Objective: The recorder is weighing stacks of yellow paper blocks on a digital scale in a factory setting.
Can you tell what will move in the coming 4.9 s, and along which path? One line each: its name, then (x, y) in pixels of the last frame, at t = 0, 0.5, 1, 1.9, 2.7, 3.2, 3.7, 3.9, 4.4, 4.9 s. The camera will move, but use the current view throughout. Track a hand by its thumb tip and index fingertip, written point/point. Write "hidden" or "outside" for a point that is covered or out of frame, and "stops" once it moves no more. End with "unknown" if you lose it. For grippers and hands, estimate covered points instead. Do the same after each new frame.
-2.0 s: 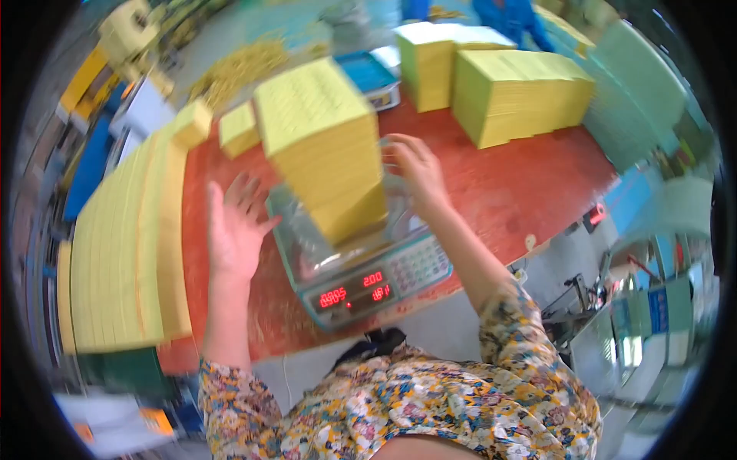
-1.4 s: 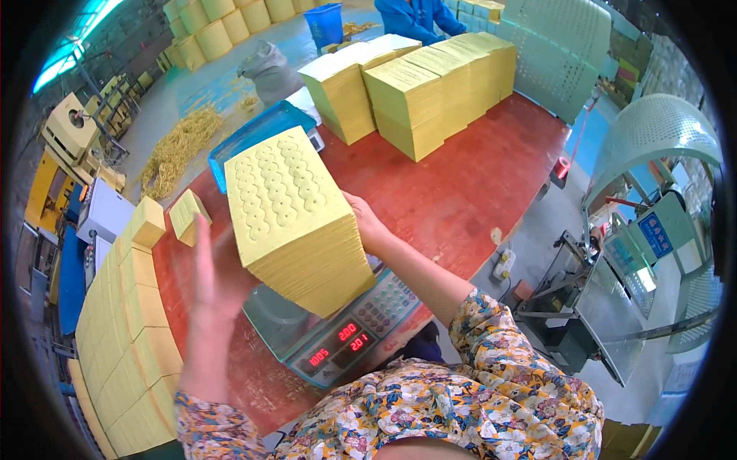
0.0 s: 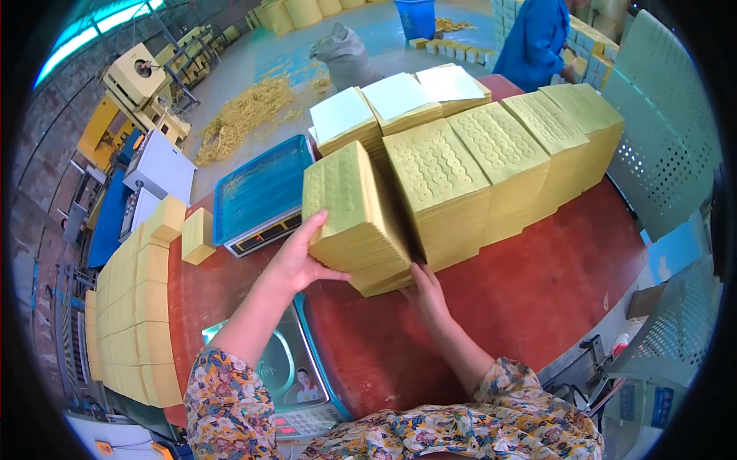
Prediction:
tall yellow paper stack: (359, 219) (379, 218) (374, 224) stops
yellow paper block: (166, 220) (166, 220) (166, 220) (177, 215) (180, 321) (210, 424) (215, 434) (227, 432) (224, 434) (215, 433)
left hand: (323, 213)/(338, 215) (360, 210)/(359, 201) (176, 331)/(189, 324) (179, 201)/(169, 192) (192, 327)/(176, 302) (234, 449)/(212, 419) (232, 442)/(207, 422) (230, 448)/(208, 429) (213, 440)/(221, 428) (204, 436)/(218, 428)
right hand: (412, 267)/(404, 260) (423, 310)/(425, 283) (222, 418)/(210, 400) (229, 409)/(229, 399) (218, 402)/(209, 390) (269, 447)/(262, 438) (263, 440)/(260, 431) (264, 439)/(258, 433) (259, 444)/(254, 439) (248, 451)/(247, 445)

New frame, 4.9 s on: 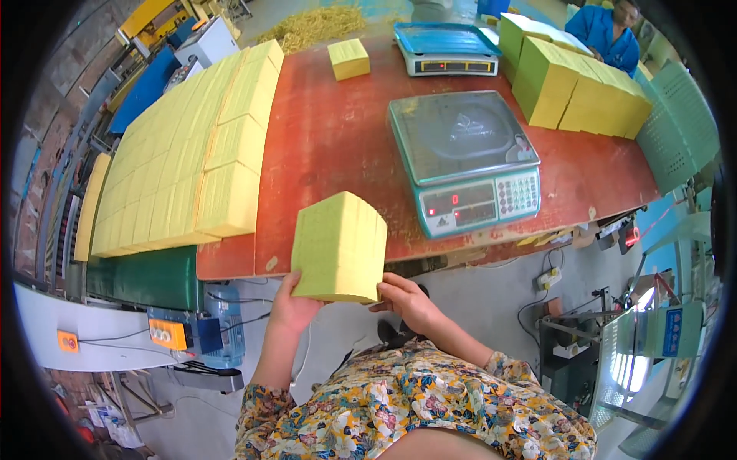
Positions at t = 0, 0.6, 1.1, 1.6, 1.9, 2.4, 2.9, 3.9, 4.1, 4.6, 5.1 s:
yellow paper block: (340, 250) (366, 77) stops
yellow paper block: (228, 199) (228, 199) (228, 199) (230, 199) (267, 210) (335, 248) (458, 105) (464, 122) stops
yellow paper block: (238, 144) (238, 144) (238, 144) (238, 144) (238, 144) (238, 144) (238, 144) (246, 147) (278, 183) (295, 248) (333, 274)
left hand: (298, 270)/(322, 259) (348, 84)/(353, 88) (241, 165)/(222, 157) (236, 191)/(218, 180) (283, 223)/(258, 203) (342, 271)/(313, 236) (414, 123)/(445, 108) (260, 151)/(241, 134) (284, 212)/(293, 177) (282, 292)/(290, 283) (304, 304)/(302, 280)
right hand: (383, 282)/(370, 280) (382, 269)/(373, 259) (388, 262)/(379, 256) (233, 180)/(225, 161) (282, 201)/(273, 189) (361, 270)/(345, 269) (466, 144)/(476, 98) (349, 176)/(334, 149) (308, 165)/(295, 140) (320, 249)/(317, 216) (387, 248)/(379, 227)

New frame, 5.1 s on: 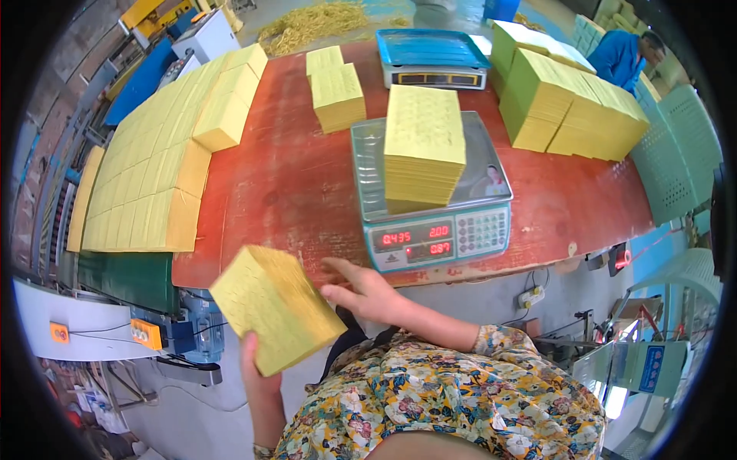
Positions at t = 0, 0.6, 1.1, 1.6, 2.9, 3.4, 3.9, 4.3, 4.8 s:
yellow paper block: (276, 308) (421, 85) (433, 94) (433, 94) hidden (443, 77) stops
thin sheaf of yellow paper: hidden hidden hidden hidden hidden hidden hidden (336, 82) (348, 116)
left hand: (249, 334)/(252, 308) (394, 45)/(394, 55) (411, 64)/(400, 72) (369, 105)/(394, 107) (334, 273)/(331, 255) (336, 228)/(346, 215) (333, 103)/(331, 98) (339, 103)/(335, 102) (327, 135)/(328, 123)
right hand: (324, 291)/(325, 263) (463, 84)/(448, 95) (469, 99)/(452, 104) (474, 112)/(454, 109) (539, 224)/(513, 222) (522, 224)/(494, 222) (407, 217)/(381, 218) (407, 219)/(387, 214) (390, 174)/(367, 173)

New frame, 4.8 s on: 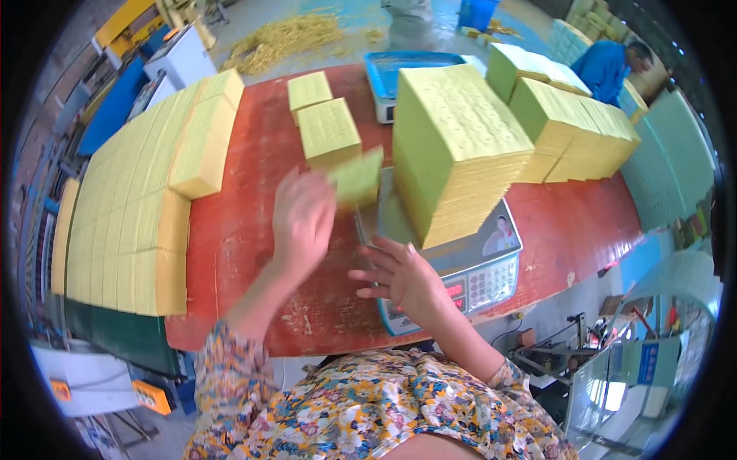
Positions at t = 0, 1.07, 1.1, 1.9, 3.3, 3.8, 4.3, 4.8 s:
thin sheaf of yellow paper: (354, 179) (479, 103) (479, 103) (481, 110) (326, 122) (340, 129) stops
left hand: (330, 202)/(331, 189) (416, 94)/(408, 108) (416, 97)/(407, 111) (415, 104)/(407, 122) (298, 132)/(299, 129) (313, 139)/(309, 139) (200, 198)/(200, 199) (192, 182)/(191, 178)
right hand: (406, 247)/(376, 240) (492, 93)/(486, 83) (491, 94)/(485, 84) (492, 105)/(488, 95) (470, 288)/(465, 281) (448, 300)/(439, 297) (330, 336)/(319, 334) (262, 330)/(259, 322)

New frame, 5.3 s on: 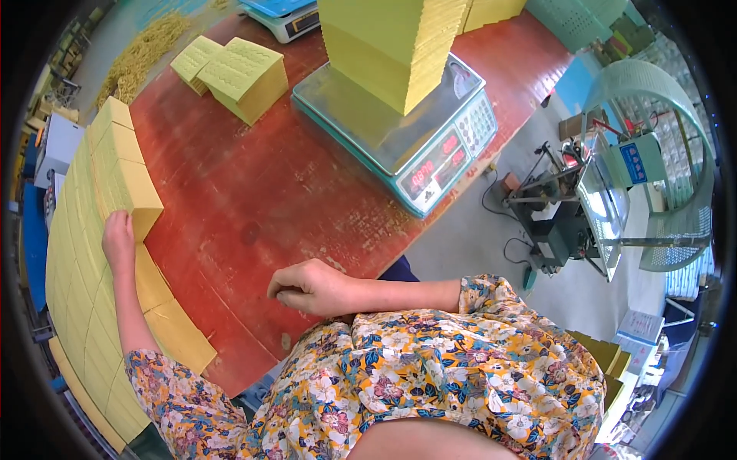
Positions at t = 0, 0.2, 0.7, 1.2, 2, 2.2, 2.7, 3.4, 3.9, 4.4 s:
thin sheaf of yellow paper: hidden hidden (107, 203) (110, 201) (110, 202) (110, 200) (179, 248) (275, 208) (451, 67) outside
left hand: (127, 217)/(124, 218) (117, 223)/(118, 225) (120, 216)/(120, 219) (133, 217)/(127, 216) (130, 213)/(130, 217) (130, 213)/(129, 217) (197, 282)/(192, 281) (220, 266)/(224, 242) (294, 39)/(262, 44) outside
right hand: (284, 299)/(276, 295) (282, 302)/(273, 298) (290, 291)/(281, 289) (285, 284)/(276, 285) (287, 283)/(279, 282) (290, 280)/(282, 279) (230, 216)/(221, 234) (337, 168)/(318, 139) (506, 59)/(468, 38) outside

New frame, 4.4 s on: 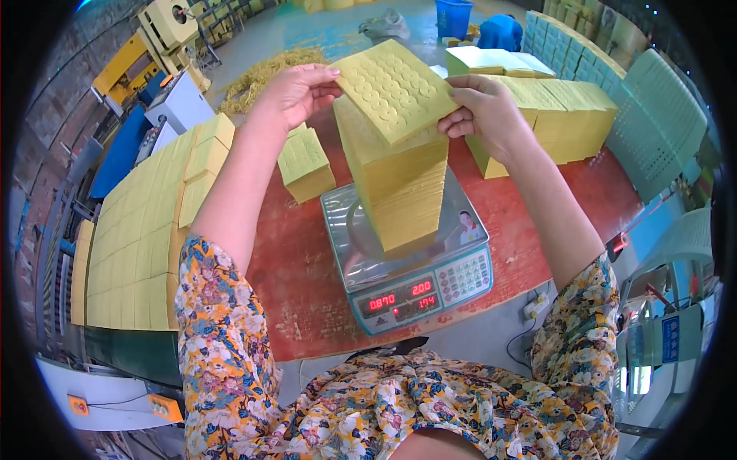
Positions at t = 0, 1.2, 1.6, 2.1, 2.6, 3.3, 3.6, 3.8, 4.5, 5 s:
thin sheaf of yellow paper: (394, 90) (384, 113) (389, 103) (389, 103) (389, 103) (389, 103) (397, 91) (402, 93) (392, 144) (279, 270)
embossed yellow paper sheet: hidden hidden hidden hidden hidden hidden hidden (430, 121) (440, 113) (410, 108)
left hand: (338, 72)/(338, 73) (329, 93)/(329, 94) (316, 107)/(317, 109) (285, 175)/(287, 164) (305, 170)/(308, 161) (385, 125)/(381, 115) (383, 122)/(379, 118) (380, 123)/(379, 121) (361, 165)/(370, 156) (252, 276)/(239, 270)
right hand: (451, 91)/(440, 88) (436, 120)/(431, 122) (459, 118)/(447, 124) (467, 139)/(454, 142) (470, 153)/(459, 156) (479, 142)/(464, 141) (480, 146)/(465, 146) (487, 146)/(471, 147) (463, 115)/(456, 120) (478, 112)/(471, 121)

